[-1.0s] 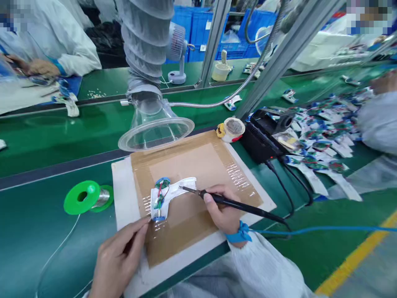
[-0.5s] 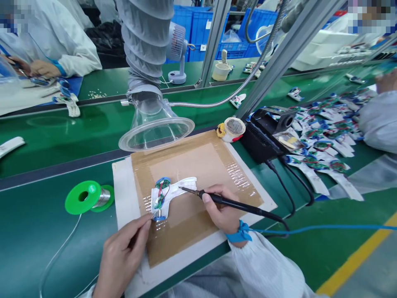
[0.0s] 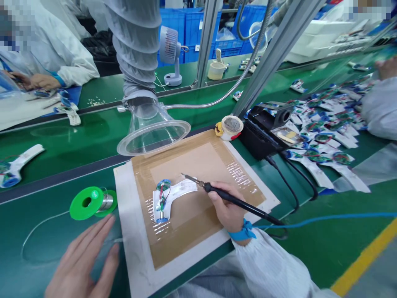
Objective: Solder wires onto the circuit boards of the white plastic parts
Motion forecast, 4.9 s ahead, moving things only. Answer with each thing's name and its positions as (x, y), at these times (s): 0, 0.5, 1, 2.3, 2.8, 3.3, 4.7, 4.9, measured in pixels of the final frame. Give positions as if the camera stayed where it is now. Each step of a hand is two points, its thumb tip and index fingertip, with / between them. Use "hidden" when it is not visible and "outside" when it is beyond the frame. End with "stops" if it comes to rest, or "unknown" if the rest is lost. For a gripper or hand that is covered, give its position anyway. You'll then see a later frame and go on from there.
black soldering iron: (226, 196) (207, 195) (180, 196) (202, 183) (205, 181) (202, 180) (201, 184) (201, 186)
left hand: (117, 246)/(116, 217) (164, 182)/(164, 180) (155, 196)/(154, 188) (168, 176)/(169, 179) (169, 178)/(170, 181) (170, 180)/(171, 183) (174, 183)/(173, 189) (175, 183)/(175, 189)
right hand: (210, 190)/(210, 184) (192, 192)/(190, 179) (170, 186)/(162, 178) (184, 178)/(186, 165) (185, 173)/(187, 163) (184, 175)/(185, 165) (186, 187)/(186, 168) (186, 188)/(185, 169)

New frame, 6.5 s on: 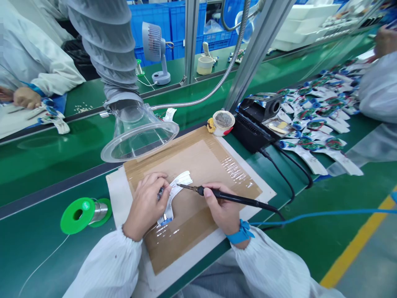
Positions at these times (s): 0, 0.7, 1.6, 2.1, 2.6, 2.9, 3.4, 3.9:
black soldering iron: (225, 196) (206, 184) (217, 178) (220, 184) (219, 185) (218, 184) (223, 186) (207, 188)
right hand: (205, 188)/(202, 187) (190, 177)/(184, 167) (199, 174)/(196, 169) (202, 181)/(198, 180) (202, 182)/(198, 180) (201, 182)/(197, 180) (208, 179)/(204, 175) (190, 184)/(187, 175)

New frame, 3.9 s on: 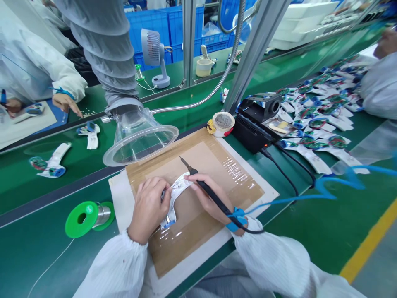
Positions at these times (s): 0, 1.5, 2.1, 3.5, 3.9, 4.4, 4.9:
left hand: (170, 188)/(169, 194) (164, 195)/(161, 184) (161, 193)/(167, 186) (162, 191)/(166, 185) (161, 190)/(166, 184) (160, 191)/(164, 185) (159, 195)/(160, 188)
right hand: (191, 186)/(187, 177) (186, 194)/(186, 180) stops

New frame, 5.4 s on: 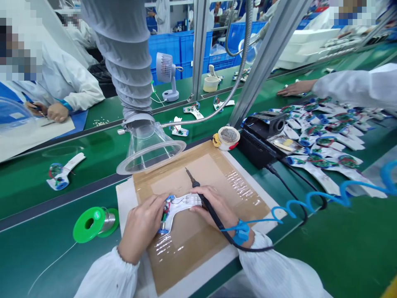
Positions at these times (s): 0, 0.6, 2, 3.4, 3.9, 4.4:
black soldering iron: (207, 204) (206, 204) (219, 197) (215, 203) (210, 205) (245, 197)
white plastic part with circuit board: (173, 208) (179, 209) outside (21, 194) stops
white plastic part with circuit board: (63, 173) (63, 173) (63, 173) (170, 229) (177, 220) (181, 214)
left hand: (163, 203)/(169, 196) (164, 206)/(168, 190) (40, 191)/(24, 184) (166, 248)/(168, 212) unknown
right hand: (191, 206)/(190, 192) (191, 209)/(190, 192) (207, 190)/(204, 186) (197, 206)/(198, 188) (194, 207)/(192, 191) (230, 188)/(225, 181)

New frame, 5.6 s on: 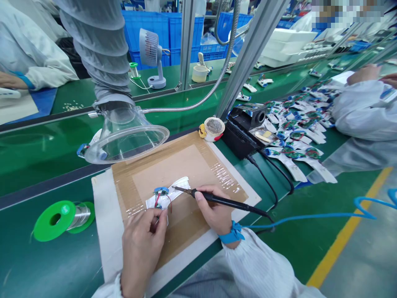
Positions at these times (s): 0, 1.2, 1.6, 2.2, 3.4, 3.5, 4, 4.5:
black soldering iron: (216, 198) (216, 202) (218, 200) (196, 200) (199, 194) (198, 192) (194, 193) (187, 191)
white plastic part with circuit board: (166, 197) (166, 197) (164, 202) (164, 202) (166, 206) (165, 205) (165, 206) (161, 206)
left hand: (165, 211)/(163, 220) (167, 212)/(165, 219) (128, 240)/(125, 212) (160, 192)/(162, 186) (167, 190)/(165, 196) (168, 190)/(166, 195) (165, 188)/(163, 193) (163, 188)/(163, 193)
right hand: (197, 191)/(196, 190) (198, 195)/(197, 196) (202, 194)/(199, 188) (178, 198)/(179, 185) (176, 187)/(179, 178) (175, 187)/(177, 179) (172, 187)/(174, 179) (174, 198)/(166, 176)

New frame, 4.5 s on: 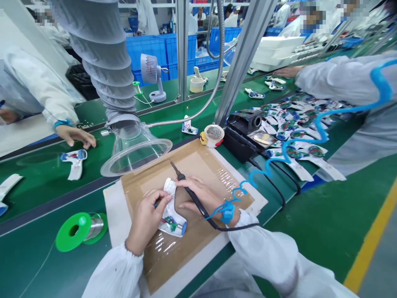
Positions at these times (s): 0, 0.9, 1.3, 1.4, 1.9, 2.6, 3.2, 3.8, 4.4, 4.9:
black soldering iron: (193, 196) (193, 201) (229, 203) (229, 206) (225, 210) (224, 211) (229, 212) (198, 198) stops
white plastic part with circuit board: (170, 212) (175, 203) (175, 203) (175, 203) stops
right hand: (181, 204)/(173, 184) (177, 205)/(174, 187) (213, 196)/(209, 191) (214, 198)/(210, 196) (207, 202)/(204, 201) (205, 204)/(202, 201) (213, 203)/(210, 199) (184, 201)/(181, 184) stops

